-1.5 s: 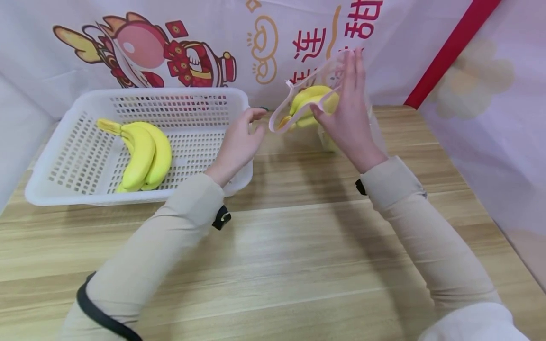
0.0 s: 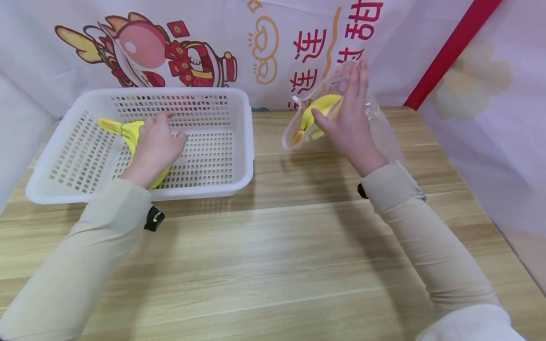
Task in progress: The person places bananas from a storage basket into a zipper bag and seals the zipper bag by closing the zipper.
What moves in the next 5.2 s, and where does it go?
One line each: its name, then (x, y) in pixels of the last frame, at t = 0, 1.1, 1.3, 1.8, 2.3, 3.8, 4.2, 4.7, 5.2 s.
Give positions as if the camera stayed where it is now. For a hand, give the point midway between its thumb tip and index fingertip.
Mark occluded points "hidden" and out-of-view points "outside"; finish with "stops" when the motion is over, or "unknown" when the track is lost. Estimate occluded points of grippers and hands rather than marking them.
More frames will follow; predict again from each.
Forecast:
banana bunch with yellow stem: (141, 147) (150, 149) (150, 149) (147, 146) (147, 142) (149, 134) (152, 127) (155, 119) (159, 116)
left hand: (171, 119) (135, 129) (135, 132) (136, 130) (147, 137) (143, 139) (142, 126) (141, 115) (142, 106)
right hand: (328, 84) (323, 92) (324, 93) (323, 95) (322, 96) stops

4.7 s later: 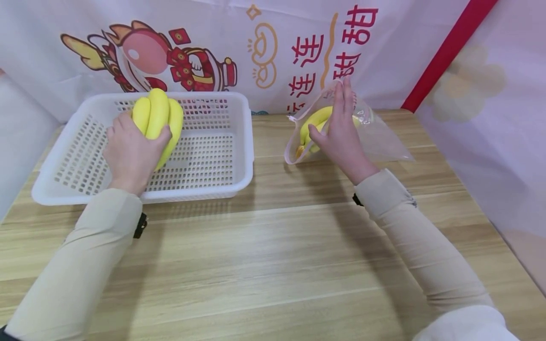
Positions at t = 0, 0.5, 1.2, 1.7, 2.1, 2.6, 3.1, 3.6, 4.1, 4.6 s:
banana bunch with yellow stem: (159, 125) (163, 122) (211, 117) (247, 115) (267, 115) (283, 126) (290, 131) (292, 130) (297, 131) (299, 134)
clear zipper bag with pink zip: (343, 128) (342, 128) (341, 128) (344, 128) (346, 127) (351, 129) (358, 130) (359, 131) stops
left hand: (145, 120) (145, 112) (194, 109) (227, 101) (243, 110) (257, 119) (268, 123) (271, 117) (275, 116) (276, 113)

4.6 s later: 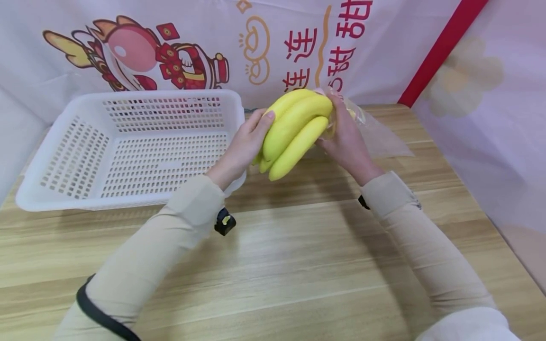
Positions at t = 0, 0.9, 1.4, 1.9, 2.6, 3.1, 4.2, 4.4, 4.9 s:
banana bunch with orange-brown stem: (315, 117) (315, 117) (315, 117) (315, 117) (315, 117) (315, 117) (315, 117) (315, 117) (290, 128)
banana bunch with yellow stem: (294, 131) (293, 129) (293, 127) (298, 126) (299, 114) (291, 125) (298, 118) (300, 116) (310, 116)
clear zipper bag with pink zip: (358, 130) (361, 127) (362, 126) (363, 127) (358, 129) (345, 135) (336, 133) (335, 132) (330, 132)
left hand: (270, 109) (277, 118) (276, 111) (278, 111) (278, 115) (284, 115) (269, 120) (265, 114) (276, 108)
right hand: (315, 114) (313, 114) (311, 118) (315, 112) (313, 109) (297, 118) (302, 112) (300, 110) (304, 105)

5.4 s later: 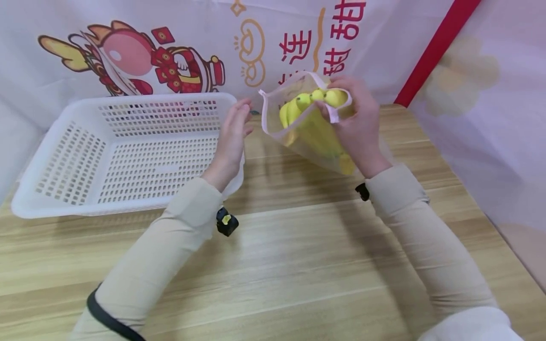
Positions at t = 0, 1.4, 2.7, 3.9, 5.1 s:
banana bunch with orange-brown stem: (294, 120) (293, 129) (272, 148) stops
banana bunch with yellow stem: (324, 126) (335, 131) (315, 144) stops
clear zipper bag with pink zip: (320, 126) (317, 122) (297, 132) stops
left hand: (248, 103) (257, 111) (239, 96) (234, 90) (242, 85)
right hand: (319, 94) (356, 78) (344, 73) (365, 67) (345, 29)

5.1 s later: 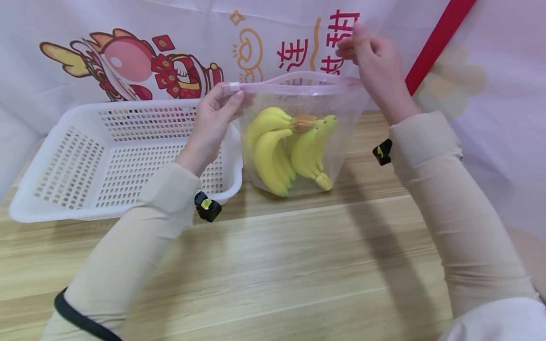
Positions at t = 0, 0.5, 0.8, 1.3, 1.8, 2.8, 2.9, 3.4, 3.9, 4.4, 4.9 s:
left hand: (241, 91) (246, 92) (250, 92) (245, 92) (239, 92) (229, 92) (231, 86) (256, 92) (256, 85) (259, 82) (261, 83)
right hand: (339, 39) (279, 36) (249, 50) (239, 75) (237, 96) (259, 97) (259, 94) (261, 93) (279, 88) (293, 90) (290, 95)

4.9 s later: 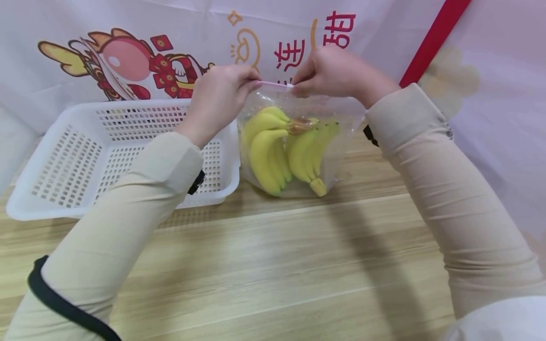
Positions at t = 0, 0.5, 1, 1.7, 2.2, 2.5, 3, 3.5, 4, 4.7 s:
left hand: (259, 83) (257, 82) (250, 84) (253, 86) (252, 85) (249, 85) (247, 86) stops
right hand: (287, 94) (289, 92) (296, 92) (293, 94) (300, 92) (304, 92) (316, 90) (322, 90) (333, 89) (354, 88)

